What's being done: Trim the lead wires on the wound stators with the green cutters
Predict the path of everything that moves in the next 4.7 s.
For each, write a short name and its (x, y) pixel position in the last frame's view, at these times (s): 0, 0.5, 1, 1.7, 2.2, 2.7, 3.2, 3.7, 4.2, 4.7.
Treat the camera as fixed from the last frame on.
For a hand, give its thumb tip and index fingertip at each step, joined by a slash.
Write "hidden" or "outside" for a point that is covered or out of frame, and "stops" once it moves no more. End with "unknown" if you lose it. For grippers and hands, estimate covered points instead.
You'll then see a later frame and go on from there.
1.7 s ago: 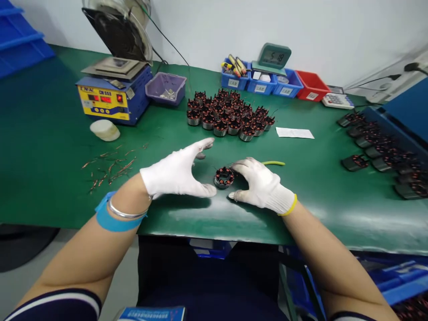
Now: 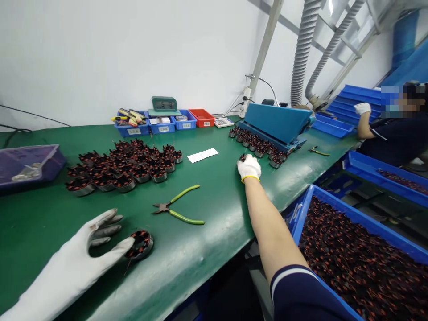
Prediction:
green-handled cutters: (174, 207) (174, 207) (174, 207) (174, 207) (166, 214) (175, 200) stops
copper-wound black stator: (243, 160) (132, 227) (142, 218) (228, 164) stops
left hand: (128, 236)/(113, 211) (115, 234)/(112, 231) (109, 236)/(103, 253) (139, 268)/(133, 214) (149, 253)/(140, 236) (144, 256)/(116, 207) (142, 260)/(118, 208) (139, 263)/(138, 233) (133, 264)/(120, 250) (144, 258)/(142, 236)
right hand: (237, 161)/(243, 158) (149, 229)/(142, 222) (152, 229)/(145, 221) (214, 169)/(224, 157) (156, 231)/(165, 231) (132, 238)/(127, 220) (140, 232)/(135, 221) (144, 262)/(137, 231) (150, 247)/(160, 250) (152, 248)/(159, 251)

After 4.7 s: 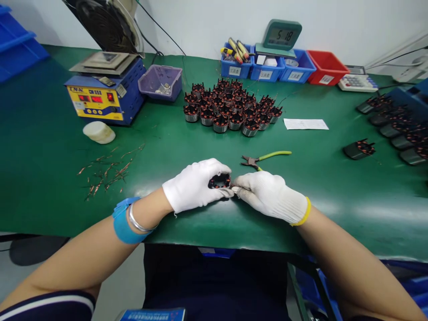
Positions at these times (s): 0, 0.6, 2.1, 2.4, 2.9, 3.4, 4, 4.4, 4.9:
copper-wound black stator: (220, 182) (224, 180) (223, 185) (220, 187) (228, 170) (230, 182) (233, 186) (229, 176) (225, 188)
left hand: (233, 193)/(231, 174) (229, 185)/(230, 178) (227, 191)/(231, 184) (222, 202)/(235, 154) (235, 182)/(232, 169) (217, 154)/(224, 179) (228, 175)/(214, 184) (217, 164)/(215, 174) (236, 195)/(230, 176)
right hand: (237, 189)/(237, 194) (237, 169)/(237, 173) (222, 194)/(232, 194) (226, 189)/(233, 194) (243, 180)/(248, 184) (245, 181)/(249, 185) (244, 182)/(250, 186) (243, 182)/(246, 184) (239, 186)/(240, 188)

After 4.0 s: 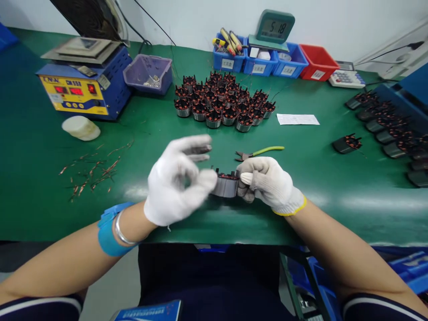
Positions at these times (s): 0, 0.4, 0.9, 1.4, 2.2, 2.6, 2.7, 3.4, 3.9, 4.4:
copper-wound black stator: (226, 184) (221, 173) (218, 185) (221, 174) (210, 187) (215, 175) (214, 167) (207, 179) (213, 181) (208, 176)
left hand: (220, 172)/(207, 182) (209, 161)/(207, 172) (229, 192)/(223, 173) (226, 184)/(217, 177) (218, 162)/(220, 189) (220, 167)/(223, 161) (220, 170)/(223, 162) (218, 158)/(220, 171) (223, 166)/(225, 174) (214, 160)/(217, 167)
right hand: (237, 179)/(243, 182) (236, 178)/(239, 181) (232, 183)/(233, 185) (235, 172)/(240, 179) (232, 181)/(219, 171) (232, 175)/(224, 166) (233, 174)/(224, 165) (229, 180)/(219, 167) (229, 178)/(221, 167) (231, 182)/(223, 165)

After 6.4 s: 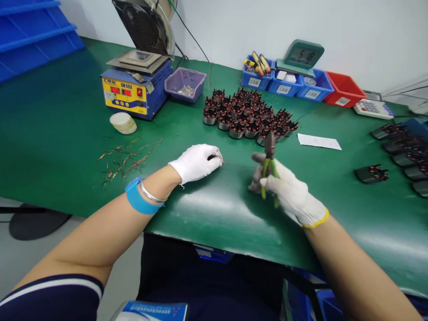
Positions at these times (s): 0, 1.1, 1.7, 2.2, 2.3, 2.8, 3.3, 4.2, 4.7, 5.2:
green-handled cutters: (270, 165) (242, 191) (243, 200) (243, 200) (243, 200) (340, 220) (351, 215) (355, 215) stops
copper-wound black stator: (211, 158) (216, 161) (203, 167) (336, 177) (380, 190) stops
copper-wound black stator: (210, 117) (210, 117) (210, 117) (210, 117) (210, 117) (210, 117) (210, 117) (218, 173) (224, 186) (220, 184)
left hand: (219, 160)/(220, 165) (223, 165)/(222, 166) (203, 127)/(206, 131) (217, 134)/(214, 136) (217, 134)/(214, 134) (291, 213)/(299, 179) (255, 170)/(239, 147) (219, 180)/(215, 142) (229, 197)/(225, 149) (222, 193)/(224, 146)
right hand: (259, 181)/(251, 159) (237, 197)/(234, 187) (202, 182)/(205, 153) (318, 174)/(347, 162) (296, 189)/(324, 166) (327, 229)/(329, 215) (338, 219)/(340, 214) (249, 173)/(245, 162) (241, 199)/(235, 192) (235, 182)/(234, 184)

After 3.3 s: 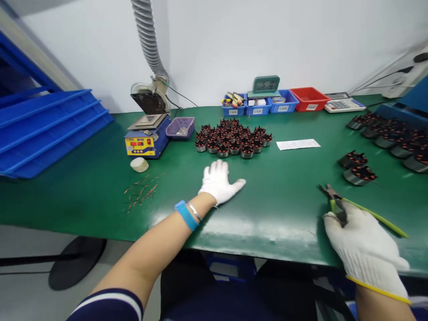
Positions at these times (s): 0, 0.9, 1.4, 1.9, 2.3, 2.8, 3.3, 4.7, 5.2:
copper-wound black stator: (201, 145) (213, 188) (218, 198) (215, 197) (214, 194) (223, 200) (216, 197) (249, 198) (228, 198)
left hand: (242, 180)/(227, 164) (213, 193)/(205, 164) (221, 206)/(212, 167) (215, 204)/(210, 166) (224, 199)/(205, 164) (225, 209)/(209, 162) (220, 209)/(208, 163) (264, 214)/(242, 176) (230, 211)/(233, 174)
right hand: (327, 210)/(333, 205) (236, 183)/(233, 175) (232, 206)/(228, 202) (226, 193)/(227, 195) (228, 183)/(226, 180) (223, 193)/(217, 176) (223, 213)/(219, 176) (253, 190)/(247, 192) (250, 191)/(248, 194)

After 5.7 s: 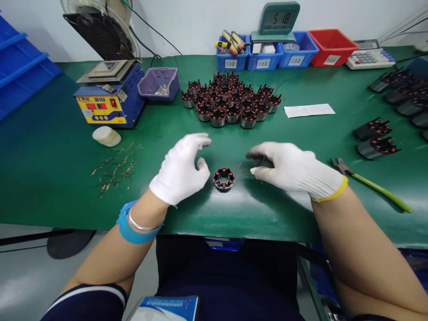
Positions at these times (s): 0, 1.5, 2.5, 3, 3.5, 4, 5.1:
copper-wound black stator: (224, 179) (221, 173) hidden hidden (213, 177) (216, 169) (217, 170)
left hand: (207, 167)/(211, 146) (231, 183)/(230, 165) unknown
right hand: (254, 173)/(248, 158) (247, 176)/(252, 178) unknown

